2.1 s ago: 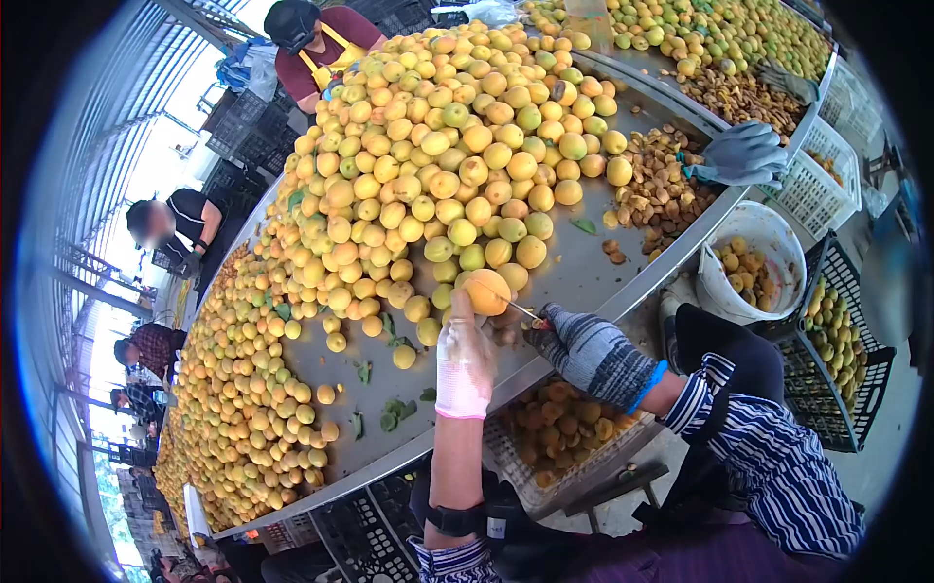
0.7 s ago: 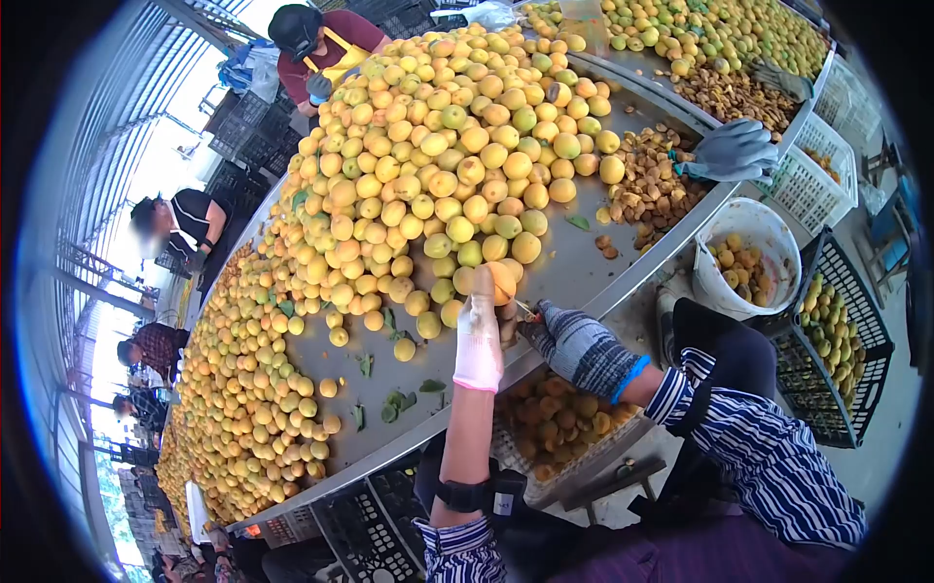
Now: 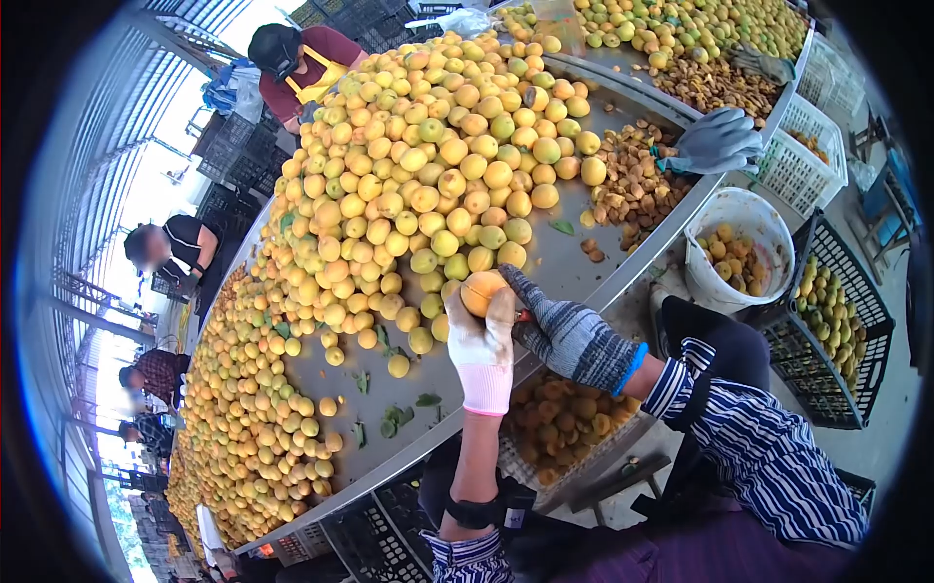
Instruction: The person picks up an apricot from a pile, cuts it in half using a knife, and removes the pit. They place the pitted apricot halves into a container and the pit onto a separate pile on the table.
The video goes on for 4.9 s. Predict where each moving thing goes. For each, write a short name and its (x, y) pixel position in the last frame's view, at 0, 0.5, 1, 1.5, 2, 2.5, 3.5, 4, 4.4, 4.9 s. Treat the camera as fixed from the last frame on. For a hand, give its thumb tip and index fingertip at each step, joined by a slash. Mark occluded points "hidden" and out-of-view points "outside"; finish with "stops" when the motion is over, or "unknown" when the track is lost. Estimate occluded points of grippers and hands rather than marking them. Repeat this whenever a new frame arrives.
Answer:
curved knife with red handle: (518, 315) (509, 310) (528, 278) (524, 298) (476, 336) (542, 227) (545, 212) (547, 216) (548, 207) (553, 284)
orange apricot: (485, 293) (488, 300) (508, 276) (504, 301) (453, 343) (479, 331) (536, 340) (556, 342) (516, 322) (538, 351)
orange apricot half: hidden hidden (478, 307) (543, 412) hidden hidden hidden hidden hidden hidden
brown apricot pit: hidden hidden (509, 275) (504, 302) (455, 343) (479, 332) (535, 338) hidden hidden hidden
left hand: (498, 291)/(485, 288) (489, 299)/(481, 300) (454, 298)/(493, 298) (542, 414)/(542, 397) (447, 358)/(447, 319) (440, 328)/(475, 303) (496, 308)/(540, 320) (565, 328)/(547, 305) (470, 303)/(534, 310) (531, 309)/(519, 297)
right hand: (521, 331)/(517, 266) (509, 326)/(497, 298) (540, 291)/(539, 312) (537, 310)/(528, 317) (497, 345)/(502, 376) (511, 247)/(500, 236) (488, 235)/(472, 243) (519, 220)/(510, 242) (515, 233)/(526, 244) (539, 315)/(539, 303)

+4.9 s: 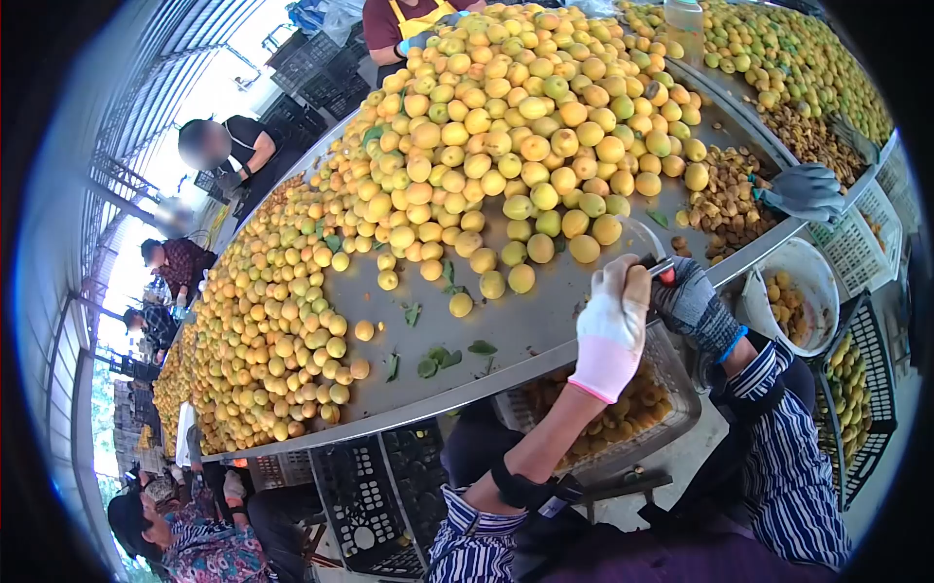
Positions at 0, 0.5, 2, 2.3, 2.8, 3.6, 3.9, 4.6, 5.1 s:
curved knife with red handle: (658, 262) (762, 194) (771, 197) (752, 197) (660, 232) (630, 252) (628, 248) (613, 247) (593, 278)
orange apricot: (636, 320) (651, 356) hidden hidden hidden hidden hidden hidden hidden
yellow apricot: hidden hidden hidden hidden (617, 250) (586, 268) (597, 267) (560, 265) (536, 254)
left hand: (642, 277)/(629, 263) (657, 316)/(663, 358) (499, 197)/(491, 167) (502, 197)/(496, 165) (615, 278)/(604, 222) (593, 289)/(571, 241) (603, 295)/(585, 248) (550, 272)/(553, 244) (526, 267)/(527, 235)
right hand: (639, 288)/(638, 277) (751, 174)/(727, 180) (770, 169)/(753, 174) (746, 175)/(731, 180) (646, 250)/(639, 263) (620, 269)/(612, 272) (613, 267)/(610, 277) (607, 269)/(599, 264) (601, 299)/(596, 301)

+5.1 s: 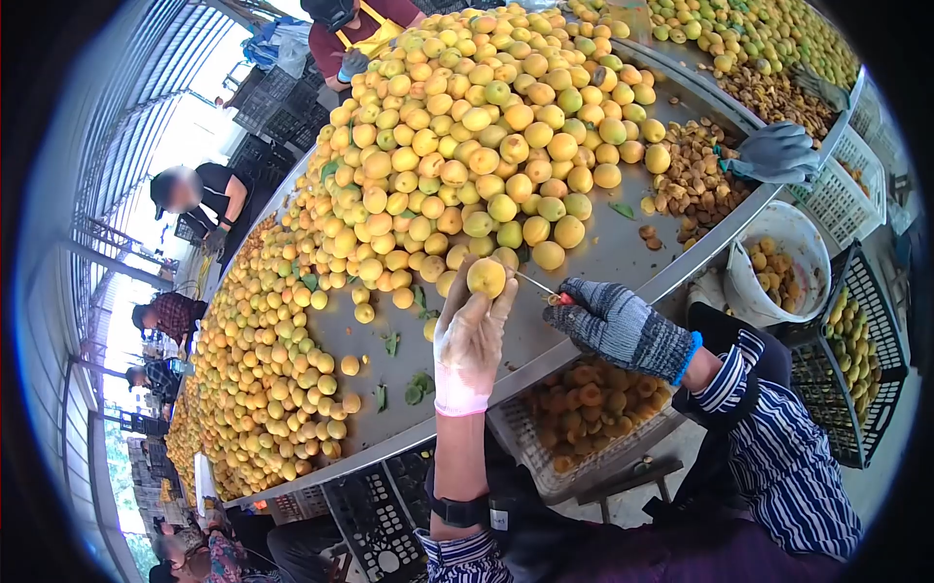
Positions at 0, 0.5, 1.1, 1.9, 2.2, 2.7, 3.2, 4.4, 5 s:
yellow apricot: (486, 278) (498, 273) (512, 286) (488, 273) (491, 274) (503, 275) (520, 275) (520, 283) (528, 285)
left hand: (475, 295)/(477, 258) (483, 296)/(487, 261) (494, 294)/(516, 276) (481, 283)/(476, 258) (489, 284)/(475, 257) (502, 282)/(489, 258) (496, 271)/(519, 270) (513, 270)/(522, 283) (519, 270)/(535, 293)
right hand: (558, 314)/(556, 315) (554, 309)/(556, 314) (553, 316)/(549, 316) (561, 324)/(559, 324) (566, 325)/(564, 319) (564, 324)/(573, 318) stops

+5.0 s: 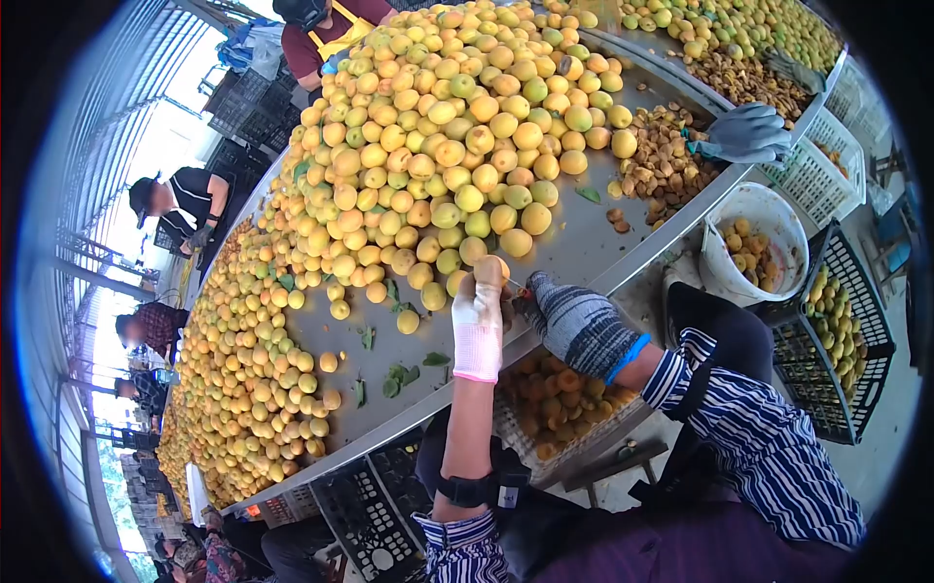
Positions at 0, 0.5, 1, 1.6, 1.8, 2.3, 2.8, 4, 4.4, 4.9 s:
curved knife with red handle: (522, 291) (524, 288) (533, 275) (520, 288) (522, 292) (528, 281) (534, 281) (525, 263) (530, 267) (521, 263)
yellow apricot: (493, 271) (494, 269) (504, 254) (483, 268) (486, 274) (500, 255) (507, 261) stops
left hand: (482, 256)/(502, 279) (500, 261)/(483, 270) (507, 259)/(505, 249) (480, 278)/(490, 270) (493, 286)/(479, 266) (485, 266)/(498, 249) (507, 272)/(488, 258) (519, 269)/(493, 253) (516, 258)/(503, 250) (503, 254)/(497, 251)
right hand: (529, 310)/(542, 298) (527, 302)/(540, 295) (549, 299)/(556, 279) (538, 309)/(537, 285) (535, 311)/(537, 290) (545, 304)/(548, 285) (544, 303)/(544, 282) (533, 291)/(533, 232) (533, 290)/(534, 236) (527, 284)/(522, 242)

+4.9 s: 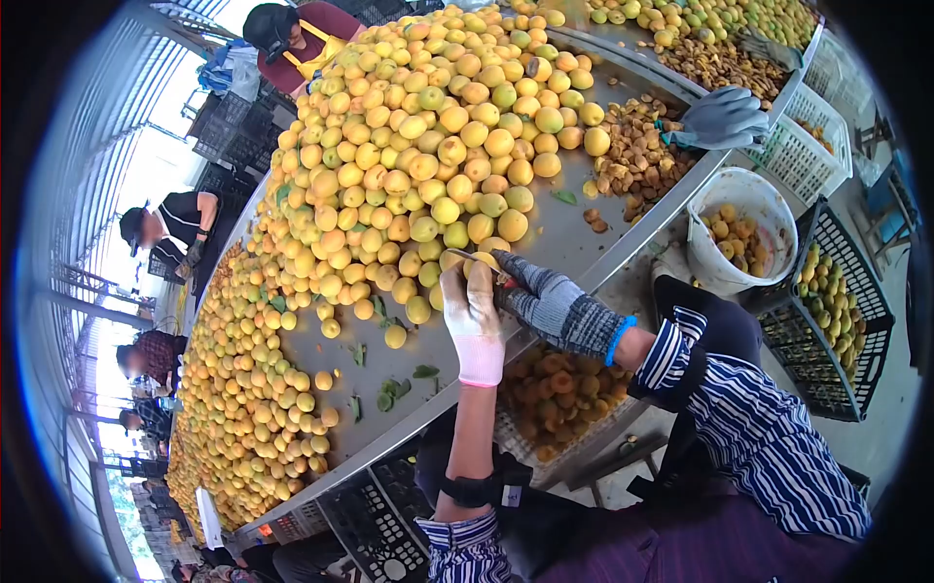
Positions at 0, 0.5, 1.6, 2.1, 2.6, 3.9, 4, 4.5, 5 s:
curved knife with red handle: (495, 273) (515, 236) hidden hidden hidden (441, 209) (444, 204) (480, 179) (466, 261)
yellow apricot: (483, 267) (495, 247) hidden hidden (448, 294) (508, 324) (508, 323) (506, 313) (513, 295)
left hand: (476, 265)/(471, 262) (439, 263)/(477, 256) (458, 285)/(448, 248) (409, 282)/(437, 267) (438, 291)/(452, 278) (516, 331)/(490, 288) (517, 332)/(490, 288) (518, 316)/(491, 281) (434, 271)/(486, 284)
right hand: (502, 294)/(496, 252) (522, 256)/(503, 263) (469, 239)/(488, 254) (541, 186)/(531, 198) (485, 132)/(465, 113) (392, 263)/(383, 256) (401, 252)/(393, 244) (452, 200)/(430, 213) (470, 309)/(476, 268)

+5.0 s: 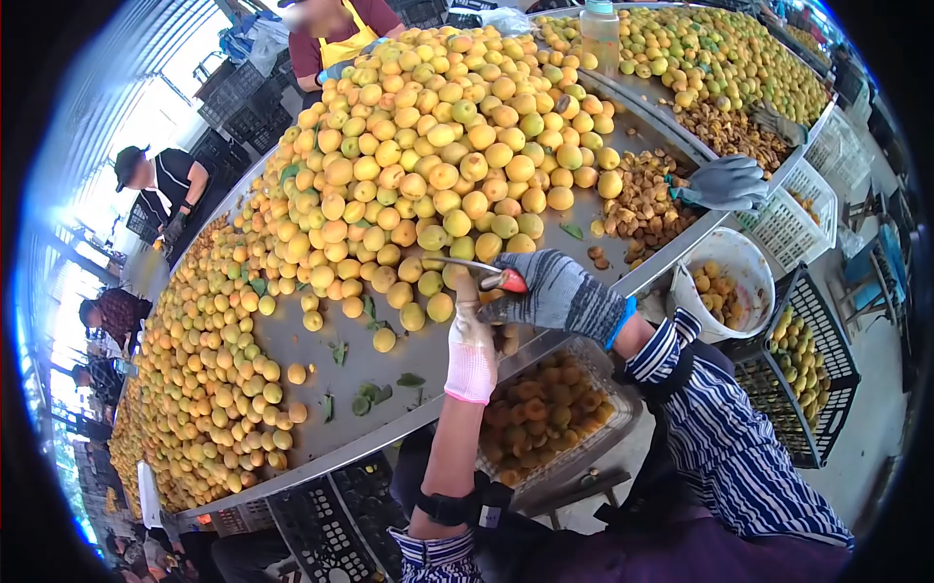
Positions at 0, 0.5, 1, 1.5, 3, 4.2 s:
curved knife with red handle: (490, 273) (524, 263) (617, 190) (657, 150) (516, 242) (496, 281)
yellow apricot: (522, 314) (527, 301) (531, 289) (576, 379) hidden hidden
yellow apricot with blemish: hidden hidden hidden hidden (479, 283) (473, 310)
left hand: (457, 277)/(502, 299) (506, 276)/(526, 283) (533, 294)/(518, 273) (579, 394)/(567, 361) (494, 311)/(461, 259) (443, 293)/(481, 301)
right hand: (489, 320)/(497, 282) (536, 302)/(534, 277) (618, 213)/(627, 197) (629, 165)/(626, 157) (515, 269)/(505, 273) (491, 326)/(494, 292)

